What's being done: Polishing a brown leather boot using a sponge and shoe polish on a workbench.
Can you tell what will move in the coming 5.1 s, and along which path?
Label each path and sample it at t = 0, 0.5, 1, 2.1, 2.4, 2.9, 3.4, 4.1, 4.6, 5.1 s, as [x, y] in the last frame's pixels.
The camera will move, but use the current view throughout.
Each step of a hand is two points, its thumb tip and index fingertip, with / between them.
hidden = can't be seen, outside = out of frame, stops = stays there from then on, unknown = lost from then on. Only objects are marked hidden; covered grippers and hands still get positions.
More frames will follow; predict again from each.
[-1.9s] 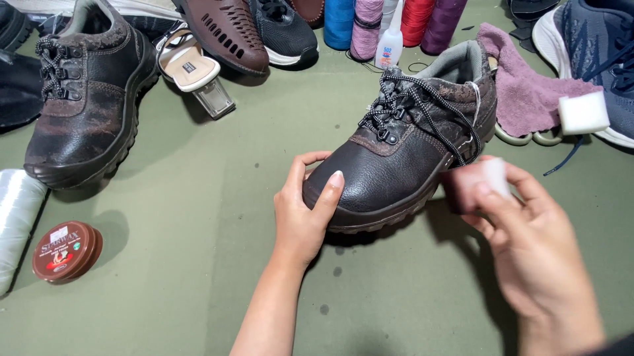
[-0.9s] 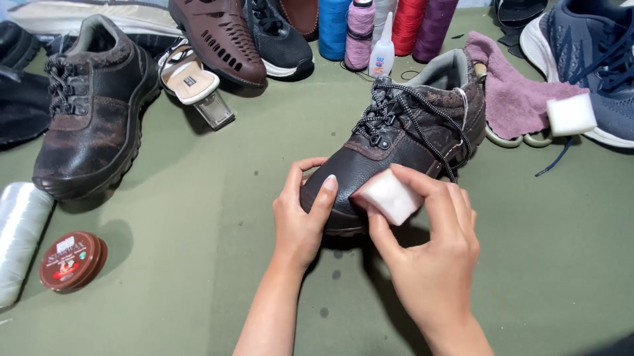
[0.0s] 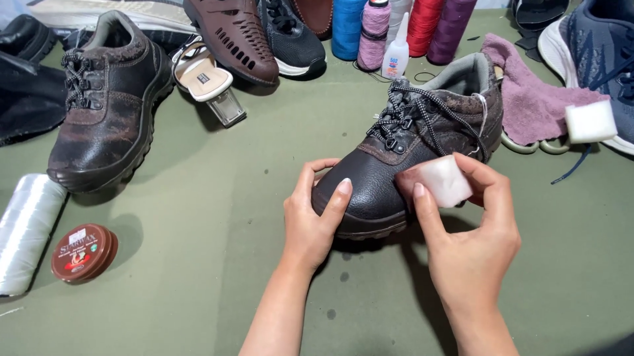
polish-stained white sponge: [436, 183] [424, 183] [404, 188] [437, 179] [378, 205] [397, 197] [399, 198] [392, 210] stops
right hand: [424, 188]/[456, 162] [412, 193]/[444, 162] [397, 200]/[416, 170] [428, 192]/[455, 164] [360, 217]/[387, 189] [386, 210]/[411, 179] [388, 213]/[412, 183] [374, 217]/[403, 196] [373, 217]/[411, 202] [373, 217]/[413, 201]

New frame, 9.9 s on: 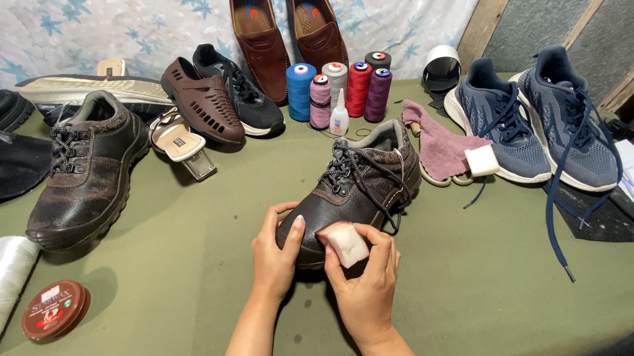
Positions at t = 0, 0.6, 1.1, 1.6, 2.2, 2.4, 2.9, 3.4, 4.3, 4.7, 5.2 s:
polish-stained white sponge: [344, 242] [344, 243] [343, 243] [344, 243] [343, 244] [343, 244] [343, 244] [345, 244] [363, 214] [343, 230] [360, 208]
right hand: [330, 247]/[357, 230] [329, 248]/[358, 232] [328, 247]/[358, 231] [329, 248]/[357, 232] [329, 248]/[356, 232] [328, 249]/[357, 232] [329, 249]/[358, 232] [331, 250]/[358, 232] [353, 225]/[370, 202] [333, 237]/[336, 213] [349, 213]/[359, 190]

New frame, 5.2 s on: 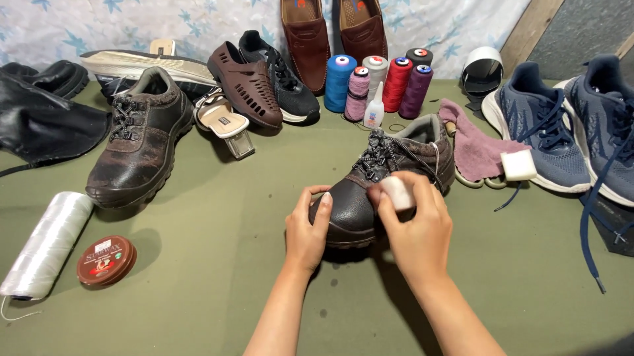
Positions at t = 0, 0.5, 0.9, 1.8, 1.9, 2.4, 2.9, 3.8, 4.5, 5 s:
polish-stained white sponge: [393, 194] [387, 194] [391, 218] [376, 222] [396, 212] [396, 215] [379, 216] [406, 189] [419, 187] [382, 209]
right hand: [382, 198]/[394, 176] [379, 195]/[389, 183] [383, 220]/[389, 206] [371, 225]/[374, 208] [393, 215]/[399, 199] [392, 218]/[398, 202] [375, 220]/[381, 203] [399, 190]/[410, 181] [405, 177]/[424, 175] [366, 197]/[382, 197]

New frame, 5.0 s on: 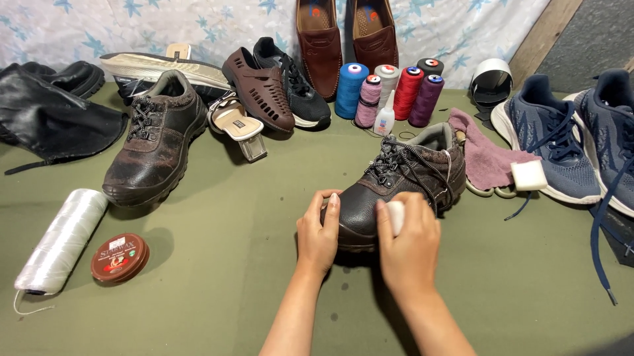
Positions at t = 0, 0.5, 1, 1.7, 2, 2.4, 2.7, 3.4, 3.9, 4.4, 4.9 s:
polish-stained white sponge: [393, 216] [382, 210] [422, 194] [421, 198] [420, 197] [416, 201] [414, 212] [373, 230] [375, 230] [393, 224] [393, 223]
right hand: [378, 204]/[394, 203] [370, 198]/[383, 197] [410, 182]/[425, 182] [409, 187]/[424, 187] [408, 187]/[424, 188] [404, 192]/[419, 193] [401, 203]/[414, 204] [362, 227]/[372, 219] [364, 226]/[374, 219] [383, 219]/[391, 209] [381, 218]/[394, 202]

